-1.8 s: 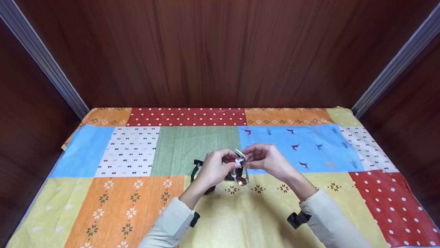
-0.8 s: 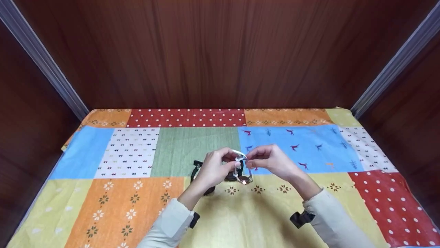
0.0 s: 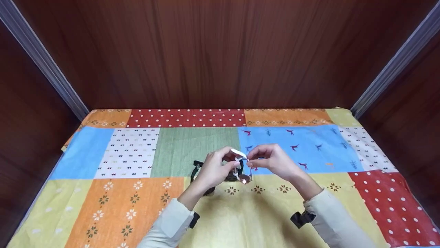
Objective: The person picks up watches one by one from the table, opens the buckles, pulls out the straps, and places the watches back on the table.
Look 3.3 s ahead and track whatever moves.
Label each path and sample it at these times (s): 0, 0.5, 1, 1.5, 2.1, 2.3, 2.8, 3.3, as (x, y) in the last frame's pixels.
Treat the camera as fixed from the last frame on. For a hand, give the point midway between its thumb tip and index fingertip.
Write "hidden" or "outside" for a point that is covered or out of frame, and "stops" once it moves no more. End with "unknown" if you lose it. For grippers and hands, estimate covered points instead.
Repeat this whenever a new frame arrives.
white-strap watch with rose-gold case: (244, 171) (241, 170) (240, 171) (242, 171) (247, 177) (249, 180) (258, 184) (263, 186)
left hand: (243, 157) (238, 154) (234, 154) (236, 157) (241, 162) (245, 164) (254, 167) (259, 169)
right hand: (250, 160) (253, 158) (257, 157) (260, 158) (261, 164) (263, 166) (272, 168) (276, 171)

